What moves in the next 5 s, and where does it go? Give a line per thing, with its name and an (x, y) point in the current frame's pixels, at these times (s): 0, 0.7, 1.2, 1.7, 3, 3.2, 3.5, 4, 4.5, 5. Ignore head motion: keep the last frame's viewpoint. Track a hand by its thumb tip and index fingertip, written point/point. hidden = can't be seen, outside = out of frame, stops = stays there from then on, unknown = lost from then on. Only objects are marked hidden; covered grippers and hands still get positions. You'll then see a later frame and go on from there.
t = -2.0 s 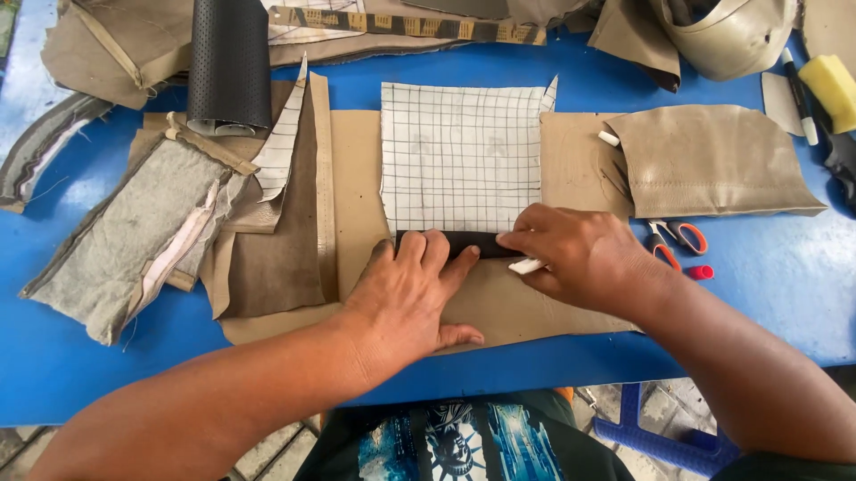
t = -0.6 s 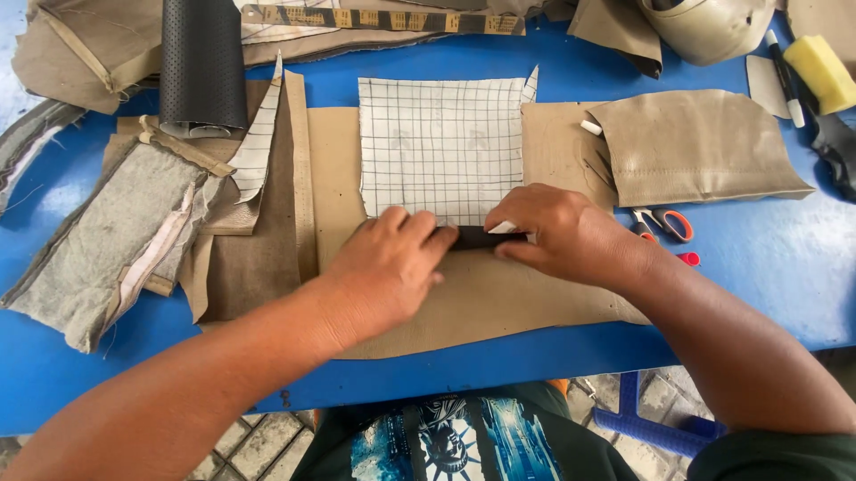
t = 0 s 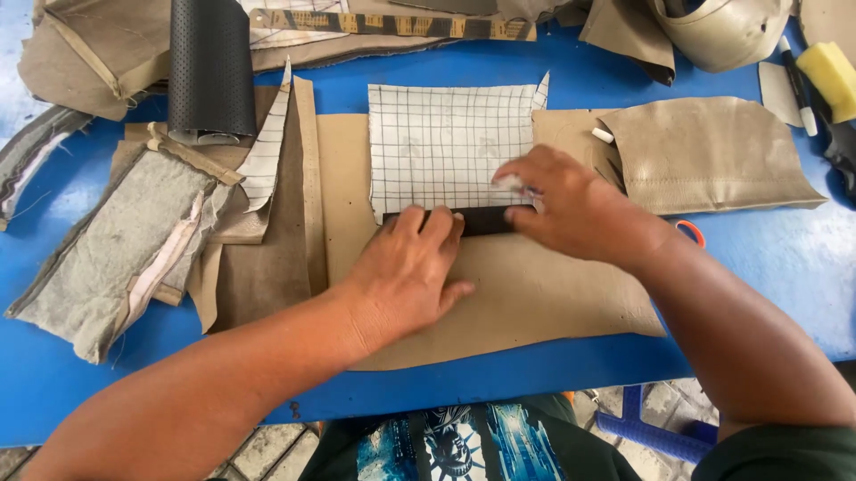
black leatherette sheet with white grid backing: (452, 160) (450, 143) (453, 159) (451, 153) (432, 187) (475, 162) (436, 180) (455, 185) (459, 174) (439, 179)
small white glue tube: (519, 188) (414, 173) (557, 187) (521, 184) (457, 173) (389, 175) (441, 186) (560, 199) (520, 180) (473, 157)
left hand: (474, 283)/(443, 240) (476, 313)/(452, 229) (477, 286)/(464, 211) (416, 196)/(418, 188) (473, 336)/(453, 238) (469, 338)/(452, 246) (462, 333)/(452, 241) (463, 302)/(459, 232) (436, 187)/(428, 190) (470, 290)/(454, 215)
right hand: (508, 211)/(501, 182) (406, 200)/(396, 177) (540, 196)/(528, 189) (502, 198)/(497, 181) (439, 191)/(421, 166) (381, 190)/(367, 167) (440, 199)/(427, 176) (553, 215)/(533, 189) (507, 204)/(511, 186) (447, 175)/(427, 158)

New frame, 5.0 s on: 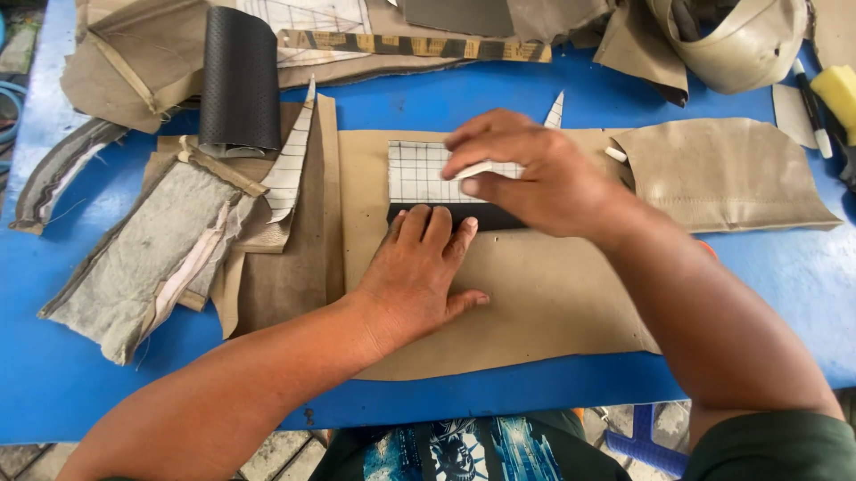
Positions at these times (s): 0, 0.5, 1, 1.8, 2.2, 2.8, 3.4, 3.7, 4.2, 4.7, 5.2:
black leatherette sheet with white grid backing: (455, 190) (437, 189) (473, 187) (476, 172) (471, 207) (444, 213) (478, 210) (481, 192) (473, 190) (484, 191) (485, 246)
small white glue tube: (490, 170) (449, 162) (558, 204) (530, 186) (550, 177) (416, 171) (541, 210) (527, 168) (538, 173) (540, 174) (536, 186)
left hand: (482, 298)/(468, 225) (481, 297)/(467, 225) (479, 286)/(469, 225) (440, 191)/(435, 191) (474, 303)/(450, 222) (475, 310)/(450, 227) (442, 237)/(438, 231) (439, 176)/(438, 183) (422, 178)/(434, 173) (456, 183)/(448, 167) (463, 240)/(468, 182)
right hand: (464, 186)/(446, 170) (443, 184)/(435, 165) (535, 217)/(526, 200) (527, 195)/(529, 187) (559, 192)/(529, 171) (416, 198)/(397, 171) (522, 239)/(508, 205) (512, 193)/(516, 169) (525, 192)/(521, 180) (523, 200)/(523, 172) (522, 208)/(518, 195)

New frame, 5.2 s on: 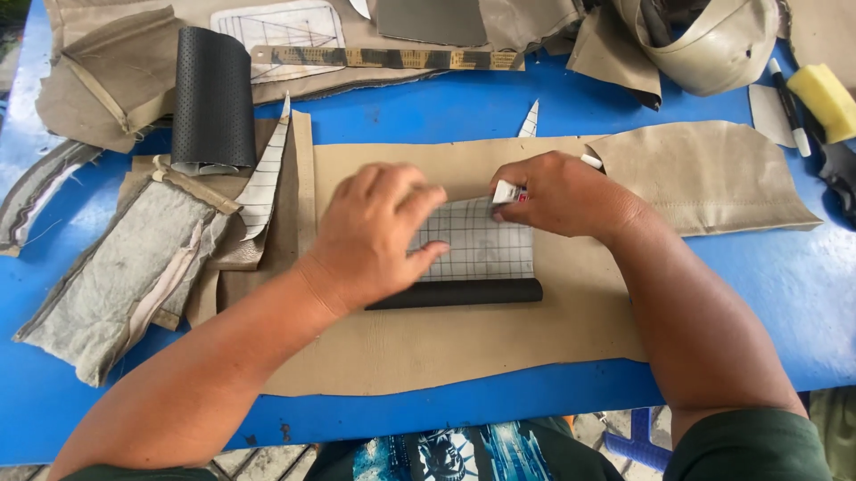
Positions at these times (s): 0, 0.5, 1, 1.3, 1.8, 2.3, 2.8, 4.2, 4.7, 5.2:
black leatherette sheet with white grid backing: (461, 255) (447, 186) (440, 202) (437, 199) (448, 184) (446, 188) (450, 186) (454, 171) stops
small white glue tube: (510, 194) (551, 109) (509, 215) (519, 151) (490, 253) (473, 249) (467, 267) (522, 247) (525, 228) (420, 230)
left hand: (437, 250)/(438, 194) (447, 301)/(455, 222) (437, 312)/(441, 312) (444, 313)/(443, 321) (440, 299)/(446, 301) (415, 333)/(409, 320) (404, 352)/(392, 327) (423, 254)/(423, 261) (469, 339)/(456, 275) (475, 364)/(456, 279)
right hand: (496, 216)/(493, 204) (511, 117)/(533, 75) (487, 241)/(501, 220) (506, 177)/(513, 153) (482, 281)/(478, 263) (458, 268)/(454, 254) (453, 287)/(450, 276) (513, 260)/(510, 248) (513, 253)/(509, 222) (405, 257)/(400, 237)

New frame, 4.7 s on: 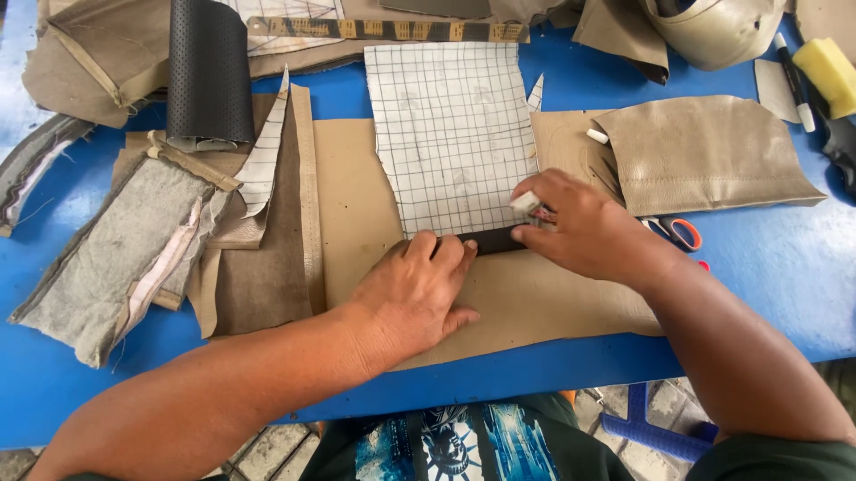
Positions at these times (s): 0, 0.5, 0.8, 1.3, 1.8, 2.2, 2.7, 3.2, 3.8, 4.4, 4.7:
black leatherette sheet with white grid backing: (455, 150) (455, 145) (455, 149) (455, 146) (453, 141) (455, 136) (452, 139) (456, 139) (455, 168) (454, 169) (450, 159)
small white glue tube: (531, 206) (425, 207) (504, 195) (539, 224) (524, 206) (443, 179) (474, 169) (530, 208) (518, 217) (514, 202) (438, 196)
left hand: (475, 319)/(461, 255) (481, 344)/(460, 259) (479, 336)/(465, 250) (453, 257)/(447, 243) (450, 239)/(438, 236) (477, 309)/(448, 227) (478, 306)/(448, 229) (445, 236)/(441, 232) (444, 239)/(446, 235) (490, 341)/(469, 249) (483, 343)/(467, 249)
right hand: (519, 231)/(514, 200) (410, 235)/(404, 215) (497, 230)/(486, 209) (519, 238)/(512, 225) (516, 214)/(514, 203) (441, 196)/(430, 172) (471, 194)/(460, 168) (516, 230)/(510, 205) (504, 229)/(502, 218) (492, 214)/(497, 202) (418, 198)/(397, 189)

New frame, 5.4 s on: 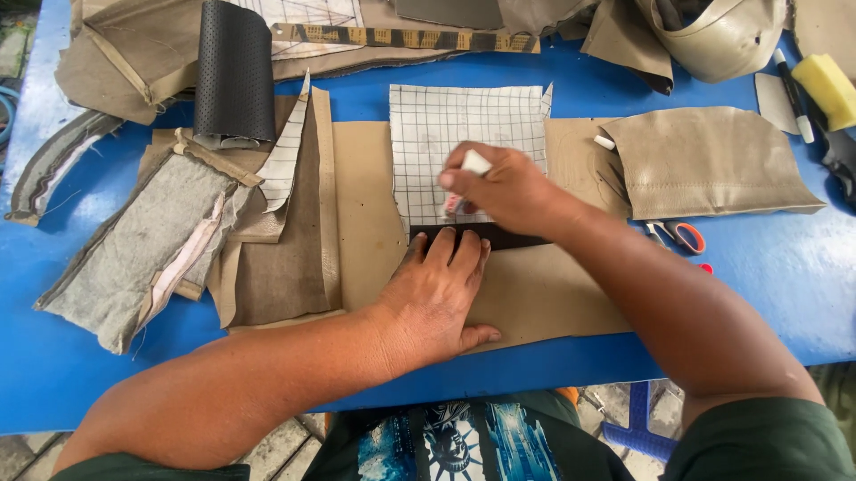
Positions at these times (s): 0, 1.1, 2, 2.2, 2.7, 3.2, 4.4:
black leatherette sheet with white grid backing: (461, 163) (470, 154) (461, 148) (471, 152) (473, 155) (480, 206) (482, 204)
small white glue tube: (465, 178) (537, 171) (471, 162) (554, 157) (536, 197) (526, 223) (556, 197)
left hand: (492, 335)/(479, 246) (497, 281)/(478, 216) (491, 294)/(469, 218) (490, 273)/(474, 206) (444, 214)/(452, 205) (461, 249)/(459, 240) (478, 287)/(466, 248)
right hand: (446, 184)/(445, 187) (517, 193)/(523, 165) (457, 183)/(444, 174) (540, 177)/(528, 170) (515, 215)/(518, 202) (523, 242)/(526, 228) (536, 212)/(536, 212)

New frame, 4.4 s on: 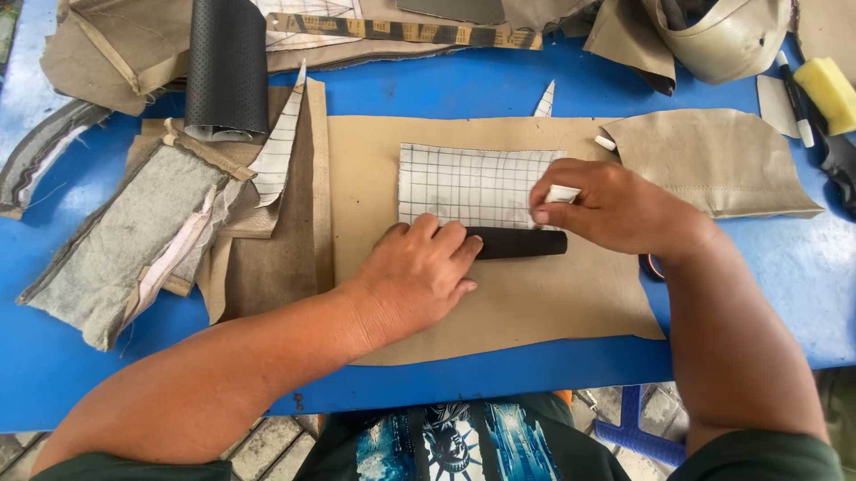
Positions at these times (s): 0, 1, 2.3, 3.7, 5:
black leatherette sheet with white grid backing: (481, 203) (481, 192) (438, 203) (483, 180) (484, 179)
small white glue tube: (558, 198) (521, 206) (405, 170) (533, 179) (534, 170)
left hand: (476, 288)/(465, 248) (454, 211)/(448, 207) (488, 326)/(483, 239) (486, 241)/(477, 196) (462, 202)/(468, 197)
right hand: (537, 213)/(537, 212) (510, 220)/(509, 199) (390, 180)/(383, 165) (521, 186)/(520, 174) (517, 207)/(508, 165)

